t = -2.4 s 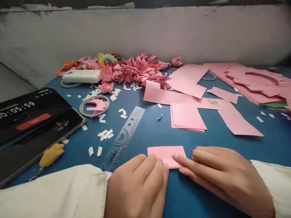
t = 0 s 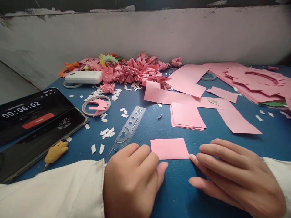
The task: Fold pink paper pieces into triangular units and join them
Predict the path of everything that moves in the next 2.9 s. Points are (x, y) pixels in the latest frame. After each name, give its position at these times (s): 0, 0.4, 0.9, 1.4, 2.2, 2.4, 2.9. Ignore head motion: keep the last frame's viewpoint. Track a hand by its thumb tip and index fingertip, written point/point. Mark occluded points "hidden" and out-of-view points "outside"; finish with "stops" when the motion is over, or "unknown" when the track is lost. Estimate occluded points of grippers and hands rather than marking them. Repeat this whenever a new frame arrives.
folded pink paper piece: (170, 149) (173, 153) (180, 173) (188, 175) (181, 176) stops
left hand: (160, 159)/(155, 175) (166, 154)/(162, 146) (168, 162)/(181, 159) (185, 181)/(175, 181) (173, 180)/(176, 171) (173, 183)/(178, 168) (186, 202)/(185, 166)
right hand: (193, 175)/(195, 174) (187, 155)/(178, 142) (191, 166)/(186, 166) (215, 177)/(197, 175) (189, 171)/(186, 170) (195, 168)/(183, 167) (189, 166)/(182, 165)

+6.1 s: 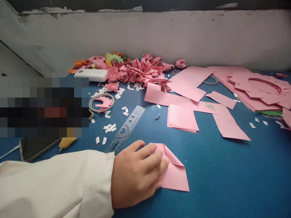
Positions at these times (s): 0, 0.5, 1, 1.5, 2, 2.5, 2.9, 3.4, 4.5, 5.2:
left hand: (163, 174)/(168, 162) (161, 178)/(167, 164) (160, 176)/(167, 163) (160, 173)/(168, 163) (161, 173)/(168, 164) (153, 145)/(148, 152) (151, 144)/(147, 155) (159, 159)/(162, 153) (159, 168)/(166, 159) (156, 164)/(164, 164)

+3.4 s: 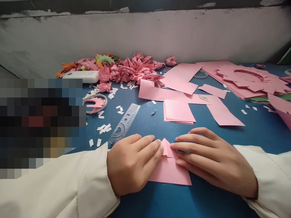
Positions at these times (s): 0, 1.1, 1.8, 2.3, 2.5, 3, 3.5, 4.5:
folded pink paper piece: (168, 162) (168, 163) (167, 164) (166, 165) (167, 165) (168, 165) (168, 164) (167, 156)
left hand: (159, 153)/(162, 148) (160, 164)/(167, 153) (157, 160)/(166, 160) (160, 165)/(156, 179) (160, 169)/(150, 190) (161, 165)/(169, 159) (173, 181)/(165, 164) (161, 173)/(165, 168)
right hand: (181, 157)/(179, 161) (181, 164)/(167, 154) (179, 170)/(164, 154) (181, 169)/(165, 154) (181, 169)/(166, 154) (180, 167)/(167, 154) (198, 197)/(187, 173) (183, 158)/(177, 159)

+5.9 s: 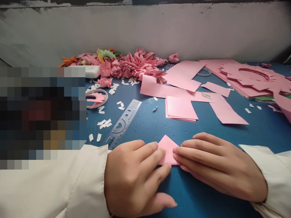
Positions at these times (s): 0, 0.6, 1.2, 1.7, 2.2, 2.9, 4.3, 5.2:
left hand: (178, 197)/(167, 166) (170, 177)/(166, 166) (163, 167)/(151, 180) (154, 154)/(151, 166) (154, 149)/(146, 163) (155, 149)/(149, 159) (163, 168)/(170, 163) (162, 159)/(167, 158)
right hand: (185, 163)/(176, 162) (190, 182)/(172, 163) (189, 176)/(187, 173) (185, 156)/(183, 163) (183, 148)/(190, 157) (185, 150)/(184, 155) (186, 154)/(177, 155) (191, 156)/(176, 158)

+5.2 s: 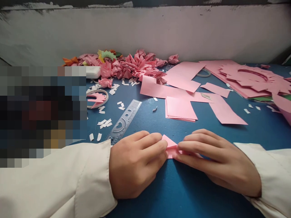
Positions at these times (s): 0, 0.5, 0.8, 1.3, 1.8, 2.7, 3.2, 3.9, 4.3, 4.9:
folded pink paper piece: (168, 148) (167, 147) (168, 148) (168, 147) (168, 149) (168, 149) (183, 160) (187, 206) (182, 203) (184, 202)
left hand: (162, 158)/(167, 157) (162, 167)/(169, 163) (163, 167)/(172, 158) (162, 165)/(170, 159) (149, 171)/(149, 179) (164, 159)/(159, 158) (162, 158)/(163, 165) (178, 197)/(183, 216) (176, 193)/(180, 216) (171, 197)/outside
right hand: (191, 155)/(175, 157) (195, 164)/(171, 157) (194, 164)/(171, 157) (195, 167)/(171, 159) (197, 168)/(185, 171) (182, 153)/(176, 152) (190, 159)/(185, 163) (210, 216)/(188, 214) (197, 211)/(193, 216) (190, 183)/(202, 212)

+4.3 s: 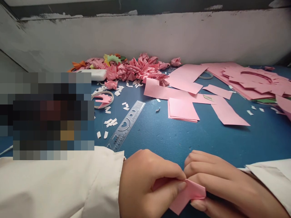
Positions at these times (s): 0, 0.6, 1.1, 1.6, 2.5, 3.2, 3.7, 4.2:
folded pink paper piece: (184, 194) (185, 194) (185, 193) (191, 200) (172, 148) stops
left hand: (178, 185)/(181, 206) (173, 189)/(178, 209) (179, 185)/(174, 209) (188, 186)/(173, 201) (160, 145)/(166, 147) (168, 161)/(177, 144) (168, 162)/(177, 145) (169, 154)/(171, 146)
right hand: (197, 200)/(194, 206) (191, 177)/(202, 203) (190, 190)/(195, 200) (193, 180)/(202, 200) (186, 146)/(187, 152) (188, 154)/(183, 155) (187, 154)/(179, 151) (185, 151)/(182, 153)

